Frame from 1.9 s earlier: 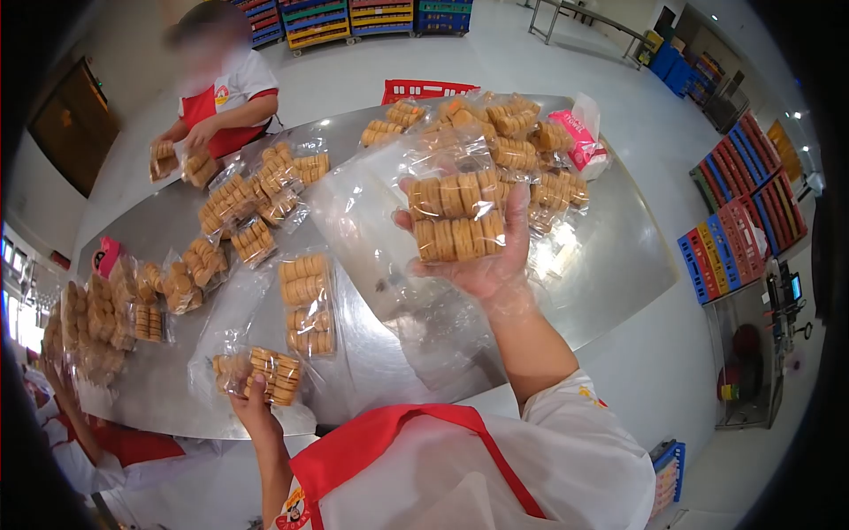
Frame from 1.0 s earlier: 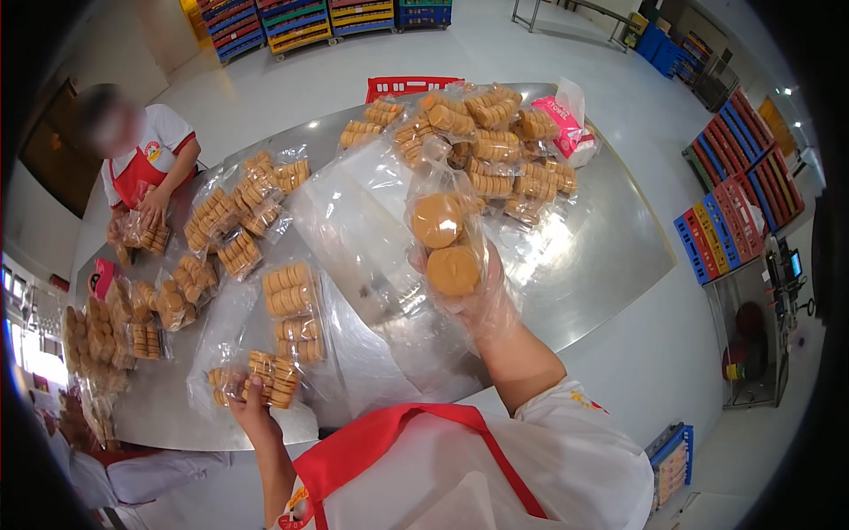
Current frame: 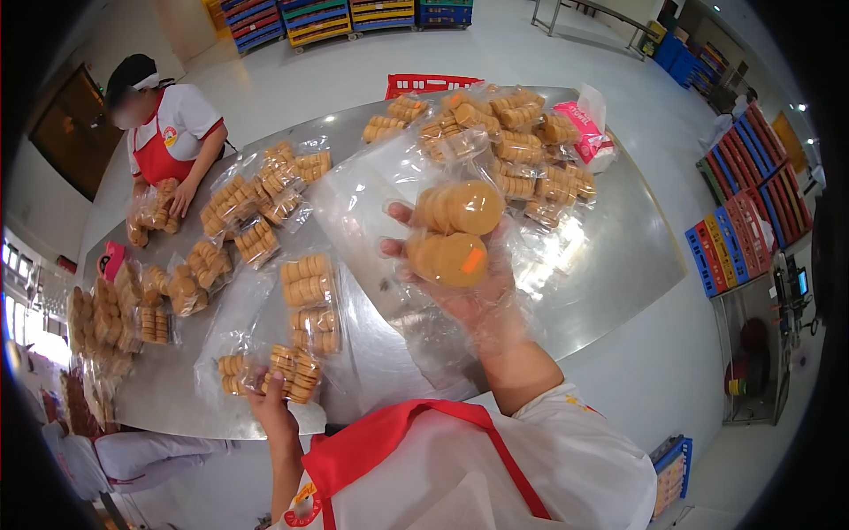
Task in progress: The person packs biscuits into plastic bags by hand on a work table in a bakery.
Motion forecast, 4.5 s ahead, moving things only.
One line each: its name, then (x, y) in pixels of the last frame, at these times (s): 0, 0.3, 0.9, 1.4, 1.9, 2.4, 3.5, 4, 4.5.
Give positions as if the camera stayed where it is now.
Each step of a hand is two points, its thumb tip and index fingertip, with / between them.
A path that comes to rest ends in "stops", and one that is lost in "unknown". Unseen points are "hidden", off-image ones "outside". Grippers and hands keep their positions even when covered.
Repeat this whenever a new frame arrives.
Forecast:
small clear pack of biscuits with orange sticker: (452, 232) (442, 242) (477, 188) (553, 137) hidden hidden hidden hidden hidden
small clear pack of biscuits: (293, 372) (295, 372) (287, 372) (279, 382) (291, 391) (255, 424) (238, 428) (239, 432) (232, 427)
left hand: (276, 376)/(262, 366) (275, 376)/(262, 366) (266, 374)/(254, 362) (252, 380)/(244, 368) (253, 382)/(258, 371) (235, 403)/(237, 390) (230, 418)/(227, 413) stops
right hand: (510, 218)/(428, 192) (481, 224)/(444, 184) (507, 179)/(511, 153) (559, 145)/(572, 148) (497, 157)/(503, 128) (239, 396)/(243, 391) (241, 421)/(240, 418) (238, 421)/(242, 422) (227, 417)/(231, 417)

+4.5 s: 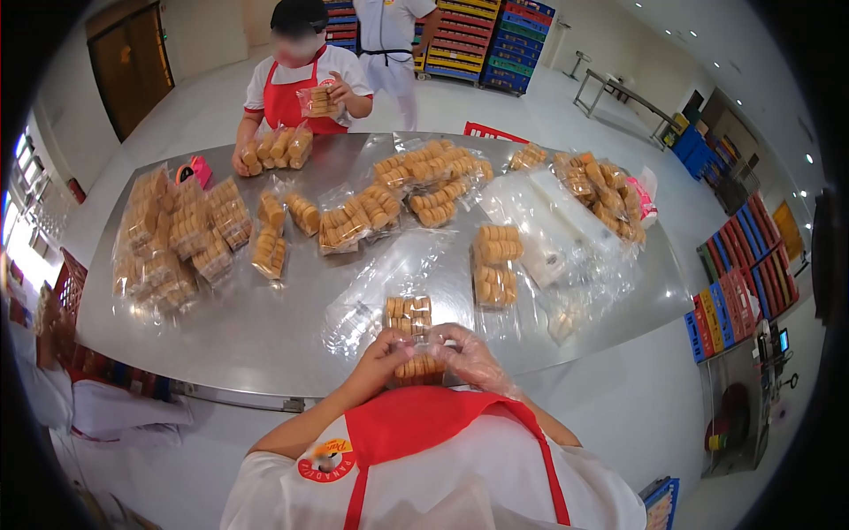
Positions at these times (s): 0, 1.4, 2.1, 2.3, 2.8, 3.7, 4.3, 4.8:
left hand: (412, 354)/(413, 348) (414, 350)/(416, 347) (413, 351)/(410, 346) (411, 348)/(407, 347) (416, 346)/(410, 346) (414, 350)/(422, 352) (402, 351)/(412, 346) (393, 346)/(403, 343)

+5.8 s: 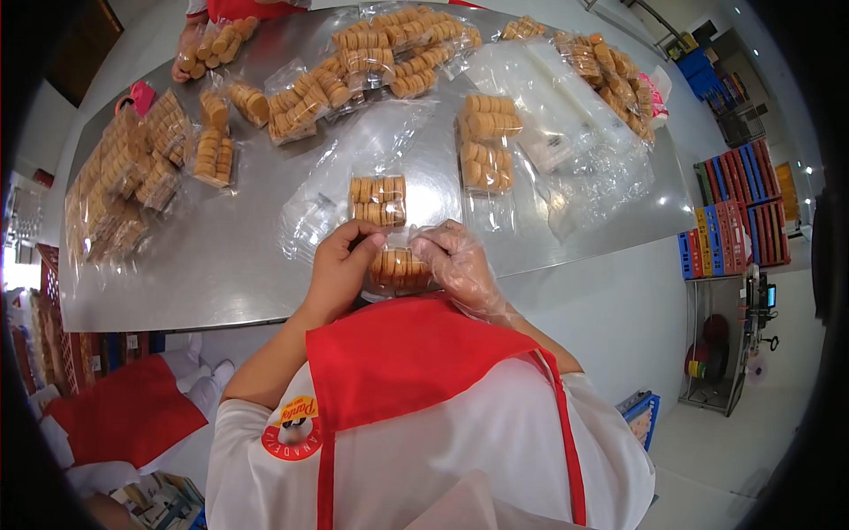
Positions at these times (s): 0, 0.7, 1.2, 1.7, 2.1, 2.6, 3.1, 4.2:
small clear pack of biscuits: (399, 268) (404, 271) (401, 273) (399, 274) (402, 270) (500, 258) (523, 290) (577, 201)
long clear bag of biscuit packs: (488, 143) (488, 143) (488, 143) (488, 143) (488, 143) (488, 143) (489, 144) (507, 163)
left hand: (381, 240)/(382, 236) (383, 240)/(383, 245) (379, 242)/(376, 234) (387, 253)/(386, 247) (402, 290)/(386, 251) (483, 235)/(482, 262) (517, 252)/(529, 237) (573, 237)/(591, 212)
right hand: (420, 247)/(410, 240) (420, 237)/(420, 246) (414, 235)/(413, 240) (413, 256)/(405, 250) (418, 256)/(405, 249) (536, 266)/(512, 222) (540, 285)/(523, 261) (595, 219)/(572, 203)

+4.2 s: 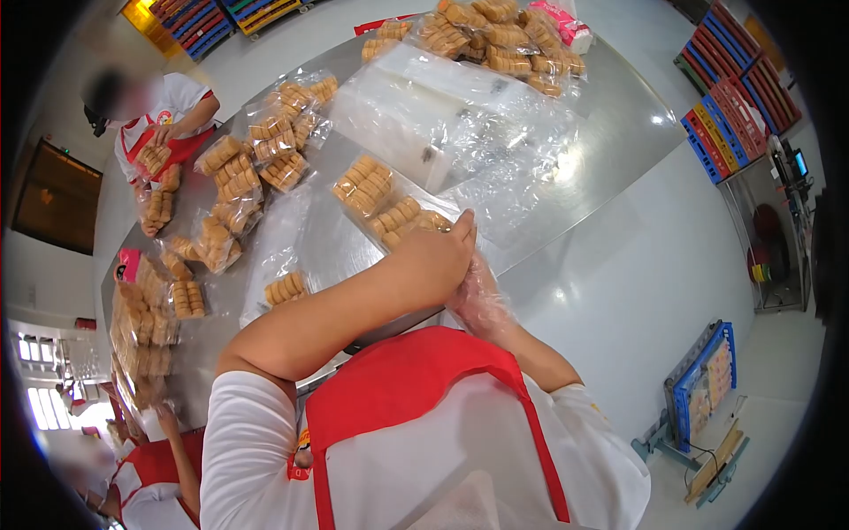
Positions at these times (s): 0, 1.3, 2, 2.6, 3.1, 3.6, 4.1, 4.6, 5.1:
small clear pack of biscuits: (435, 228) (405, 243) hidden hidden hidden hidden hidden hidden hidden
long clear bag of biscuit packs: (385, 207) (383, 220) (348, 245) (308, 259) (335, 239) (321, 259) (312, 267) (293, 268) (277, 347)
left hand: (444, 270)/(465, 226) (443, 309)/(461, 267) (234, 145)/(254, 119) (247, 309)/(241, 216) (336, 297)/(270, 209) (276, 245)/(260, 197) (230, 203)/(229, 157) (273, 322)/(245, 209) (289, 363)/(238, 278)
right hand: (459, 240)/(439, 227) (443, 250)/(435, 240) (267, 189)/(290, 173) (226, 257)/(243, 135) (310, 257)/(332, 155) (291, 251)/(302, 208) (260, 247)/(264, 226) (105, 223)/(152, 175) (177, 339)/(218, 325)

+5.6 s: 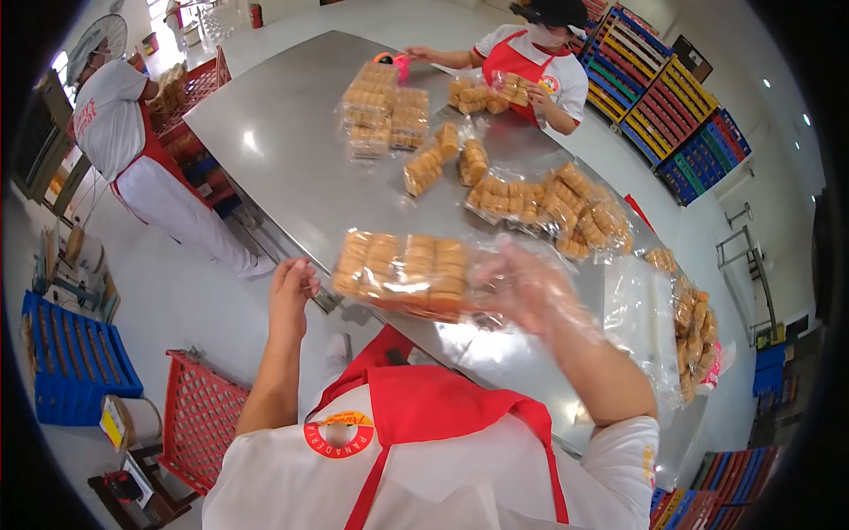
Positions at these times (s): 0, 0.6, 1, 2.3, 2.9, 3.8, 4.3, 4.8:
long clear bag of biscuit packs: (402, 272) (311, 117) (330, 101) (330, 101) (330, 101) hidden hidden hidden
stack of long empty plastic bags: (493, 263) (493, 263) (493, 263) (522, 263) (520, 268) (537, 282) stops
crumpled clear plastic wrapper: hidden hidden hidden hidden (640, 295) (597, 316) (574, 383) (261, 490)
left hand: (302, 263)/(308, 259) (240, 227)/(245, 228) (330, 247)/(335, 244) (454, 267)/(450, 263) (476, 282)/(480, 252) (468, 269)/(466, 256) (472, 269)/(466, 251) (532, 363)/(550, 354)
right hand: (505, 237)/(485, 268) (330, 122)/(327, 129) (369, 202)/(360, 211) (584, 251)/(576, 260) (676, 307)/(666, 305) (589, 344)/(607, 338) (541, 417)/(543, 412) (256, 485)/(255, 482)

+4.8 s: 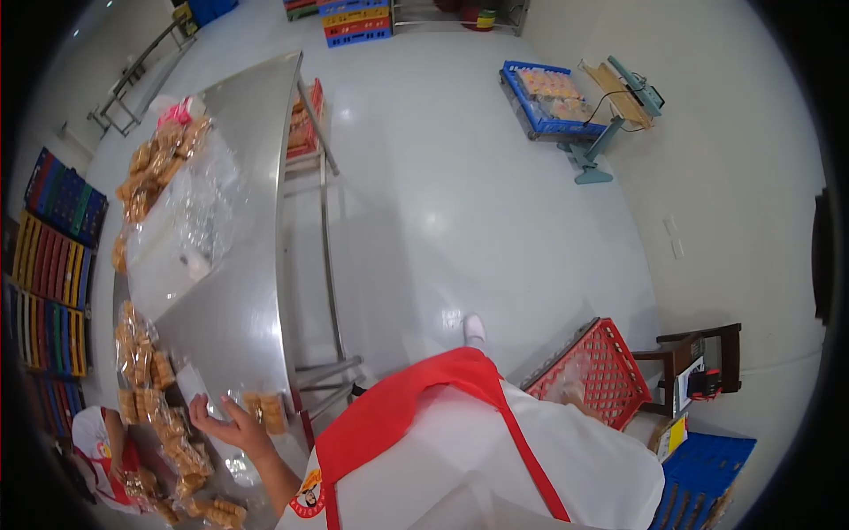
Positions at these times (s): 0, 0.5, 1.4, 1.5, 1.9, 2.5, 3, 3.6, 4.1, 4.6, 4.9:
crumpled clear plastic wrapper: (564, 379) (573, 260) (579, 141) (571, 118) (542, 55) outside outside hidden hidden hidden hidden
left hand: (221, 399)/(203, 396) (408, 309)/(401, 305) (465, 28)/(461, 28) (476, 21)/(472, 21) (444, 52)/(441, 53) outside outside (501, 22)/(503, 25) (476, 36)/(477, 41) (499, 62)/(499, 64) (486, 71)/(489, 75)
right hand: (563, 388)/(563, 388) (589, 273)/(585, 276) (573, 146)/(573, 151) (569, 132)/(569, 136) (545, 54)/(546, 57) outside outside (449, 6)/(448, 8) (432, 17)/(430, 19) (359, 47)/(357, 49) (351, 85)/(350, 91)

